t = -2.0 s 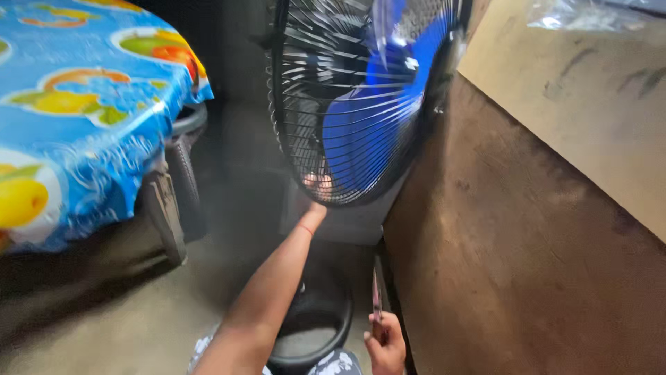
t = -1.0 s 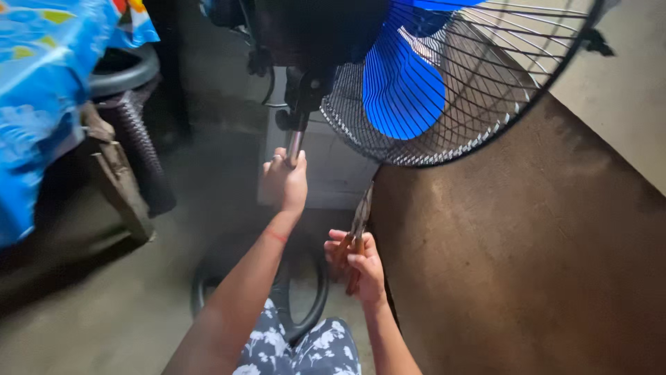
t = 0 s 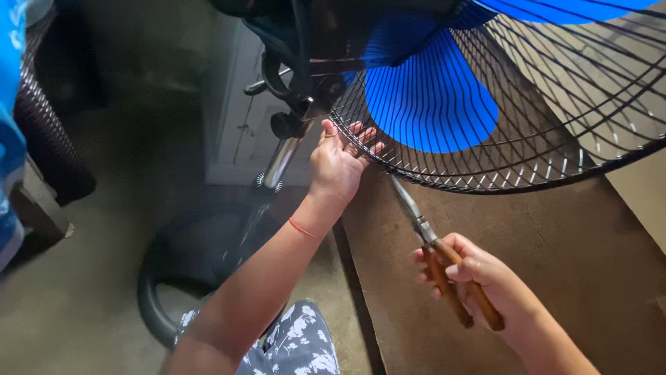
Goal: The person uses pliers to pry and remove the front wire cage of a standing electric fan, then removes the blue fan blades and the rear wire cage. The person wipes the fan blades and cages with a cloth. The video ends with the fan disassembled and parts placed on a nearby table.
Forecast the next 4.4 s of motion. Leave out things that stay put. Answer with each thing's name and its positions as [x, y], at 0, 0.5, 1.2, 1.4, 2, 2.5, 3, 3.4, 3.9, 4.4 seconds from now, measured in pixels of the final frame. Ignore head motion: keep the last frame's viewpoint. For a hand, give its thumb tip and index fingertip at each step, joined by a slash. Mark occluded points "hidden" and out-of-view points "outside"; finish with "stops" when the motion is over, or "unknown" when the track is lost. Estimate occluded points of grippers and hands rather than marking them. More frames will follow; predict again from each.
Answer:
orange-handled needle-nose pliers: [437, 250] [447, 238] [450, 226] [424, 234] [333, 248] [328, 220] [333, 243] [357, 246] [373, 241] [384, 234]
black standing fan with blue blades: [343, 47] [359, 51] [385, 77] [371, 63] [386, 31] [427, 38] [385, 19] [386, 39] [393, 32] [385, 23]
front wire fan cage with black center cap: [552, 78] [564, 89] [559, 137] [555, 138] [521, 127] [499, 117] [501, 128] [528, 120] [553, 104] [550, 87]
left hand: [323, 123]/[340, 119] [329, 114]/[354, 111] [358, 119]/[376, 109] [349, 117]/[374, 117] [363, 121]/[367, 140] [392, 119]/[397, 134] [359, 120]/[366, 144] [363, 116]/[389, 136] [367, 116]/[376, 125] [359, 111]/[377, 118]
right hand: [453, 270]/[436, 253] [452, 231]/[440, 232] [442, 235]/[450, 248] [416, 249]/[421, 242] [299, 267]/[317, 249] [300, 224]/[325, 218] [330, 271]/[318, 234] [361, 277]/[356, 267] [379, 271]/[372, 257] [391, 265]/[377, 246]

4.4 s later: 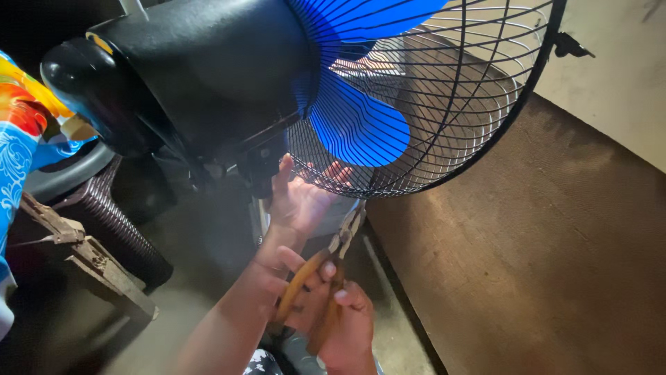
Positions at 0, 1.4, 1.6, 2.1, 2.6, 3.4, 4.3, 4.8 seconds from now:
orange-handled needle-nose pliers: [328, 266] [333, 269] [336, 269] [354, 275] [342, 272] [431, 275] [363, 272] [368, 260]
black standing fan with blue blades: [271, 83] [299, 80] [295, 81] [302, 81] [298, 102] [280, 125] [282, 120] [279, 115]
front wire fan cage with black center cap: [442, 63] [444, 42] [429, 48] [452, 70] [443, 113] [419, 148] [436, 129] [430, 95]
left hand: [282, 160]/[325, 152] [286, 161]/[319, 157] [285, 162]/[319, 151] [290, 162]/[320, 152] [297, 168]/[331, 157] [290, 179]/[311, 164] [300, 182]/[321, 167] [292, 176]/[307, 168]
right hand: [342, 295]/[326, 279] [347, 295]/[336, 277] [347, 283]/[338, 271] [361, 282]/[345, 276] [356, 275]/[334, 248] [414, 283]/[396, 277] [372, 281]/[338, 255] [382, 268]/[346, 239]

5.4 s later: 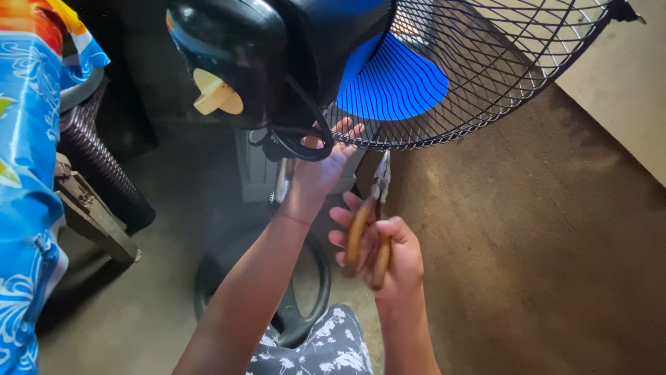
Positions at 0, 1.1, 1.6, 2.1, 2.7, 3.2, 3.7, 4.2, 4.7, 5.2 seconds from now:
orange-handled needle-nose pliers: [373, 214] [376, 215] [376, 211] [377, 208] [372, 213] [397, 211] [380, 215] [380, 218] [376, 247] [396, 262]
black standing fan with blue blades: [317, 52] [317, 33] [328, 42] [330, 26] [335, 30] [344, 31] [340, 25] [343, 34] [318, 42] [329, 77]
front wire fan cage with black center cap: [473, 42] [470, 4] [478, 20] [478, 21] [480, 27] [482, 34] [473, 25] [468, 62] [422, 72] [390, 89]
left hand: [317, 128]/[331, 113] [301, 123]/[324, 109] [317, 123]/[335, 112] [319, 122]/[328, 117] [321, 123]/[330, 119] [320, 122]/[336, 116] [320, 117]/[334, 110] [329, 123]/[345, 123] [317, 122]/[334, 145] [361, 153]/[376, 155]
right hand: [384, 225]/[348, 199] [388, 227]/[362, 210] [386, 219]/[363, 200] [386, 219]/[364, 200] [382, 225]/[355, 203] [399, 211]/[396, 193] [384, 210]/[372, 200] [384, 212]/[372, 197] [385, 256]/[368, 224] [395, 294]/[389, 268]

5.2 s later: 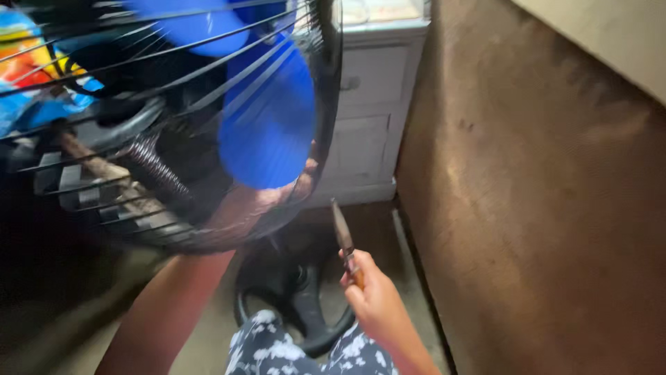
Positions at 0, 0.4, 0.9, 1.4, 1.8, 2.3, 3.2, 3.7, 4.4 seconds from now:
orange-handled needle-nose pliers: [349, 252] [356, 251] [342, 235] [329, 213] [327, 212] [325, 188] [310, 212] [324, 185] [328, 188]
black standing fan with blue blades: [198, 73] [203, 96] [230, 95] [164, 99] [170, 97] [159, 71] [168, 68] [174, 64] [168, 60]
front wire fan cage with black center cap: [281, 63] [282, 73] [304, 56] [261, 87] [257, 89] [255, 65] [251, 43] [267, 48] [257, 49]
left hand: [267, 143]/[300, 139] [258, 130]/[293, 130] [260, 141]/[287, 145] [233, 160]/[260, 163] [224, 160]/[251, 162] [215, 160]/[243, 161] [244, 152]/[269, 154] stops
right hand: [350, 289]/[343, 259] [362, 277]/[369, 252] [349, 264]/[351, 249] [340, 231]/[345, 223] [339, 227]/[343, 219] [320, 199]/[334, 191] [312, 221]/[319, 217] [326, 197]/[336, 188] [328, 198]/[340, 193]

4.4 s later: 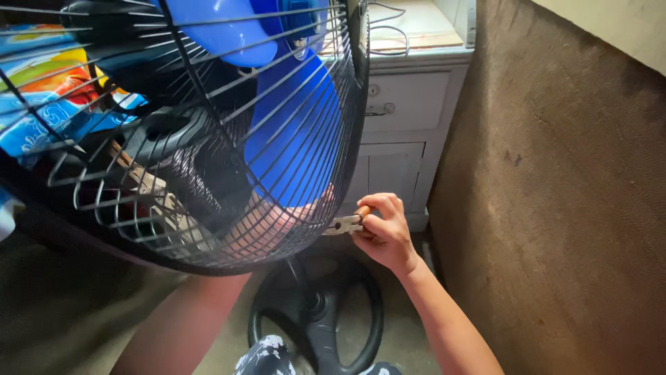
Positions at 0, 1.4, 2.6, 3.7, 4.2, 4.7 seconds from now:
orange-handled needle-nose pliers: [355, 221] [355, 286] outside [385, 15] [395, 260] [366, 267]
black standing fan with blue blades: [213, 73] [258, 61] [257, 19] [225, 15] [255, 24] [255, 24]
front wire fan cage with black center cap: [302, 68] [352, 45] outside outside outside outside
left hand: [271, 169]/[297, 172] [301, 136]/[331, 139] [226, 133]/outside [34, 33]/outside [293, 192]/[307, 187] [325, 211]/[330, 203]
right hand: [354, 231]/[367, 230] [347, 319]/[350, 302] [400, 27]/[396, 27] [362, 38]/[364, 47] [384, 284]/[388, 259] [357, 309]/[356, 277]

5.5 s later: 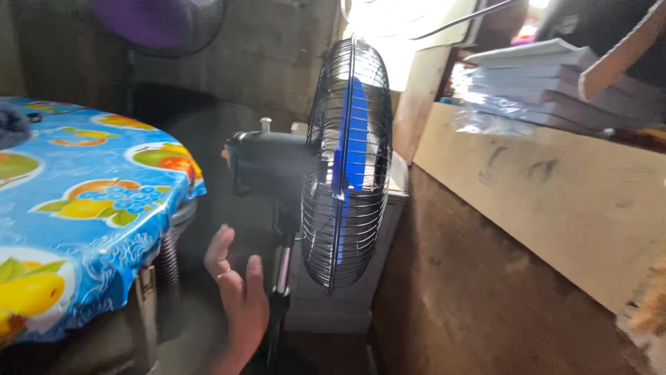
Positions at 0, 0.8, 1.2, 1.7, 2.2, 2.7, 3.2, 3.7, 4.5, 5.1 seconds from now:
black standing fan with blue blades: [302, 172] [315, 166] [329, 169] [335, 167] [339, 173] [334, 164] [326, 160] stops
front wire fan cage with black center cap: [369, 167] [377, 164] [370, 177] [353, 176] [357, 175] [351, 170] [368, 156] [297, 159] outside outside
left hand: [265, 264]/[240, 241] [302, 243]/[302, 251] [317, 247]/[315, 237] [313, 241]/[314, 231] [231, 195]/[203, 176] [258, 181]/[204, 163] [267, 172]/[208, 138] [159, 168]/[112, 140] [144, 258]/[124, 219] [263, 168]/[242, 148]
right hand: [369, 330]/[365, 319] [388, 313]/[375, 302] [407, 244]/[393, 236] [407, 231]/[396, 226] [412, 218]/[403, 220] [412, 217]/[404, 219] [416, 211]/[406, 209] [393, 223]/[408, 208] [74, 211]/[85, 157] [336, 162]/[350, 162]

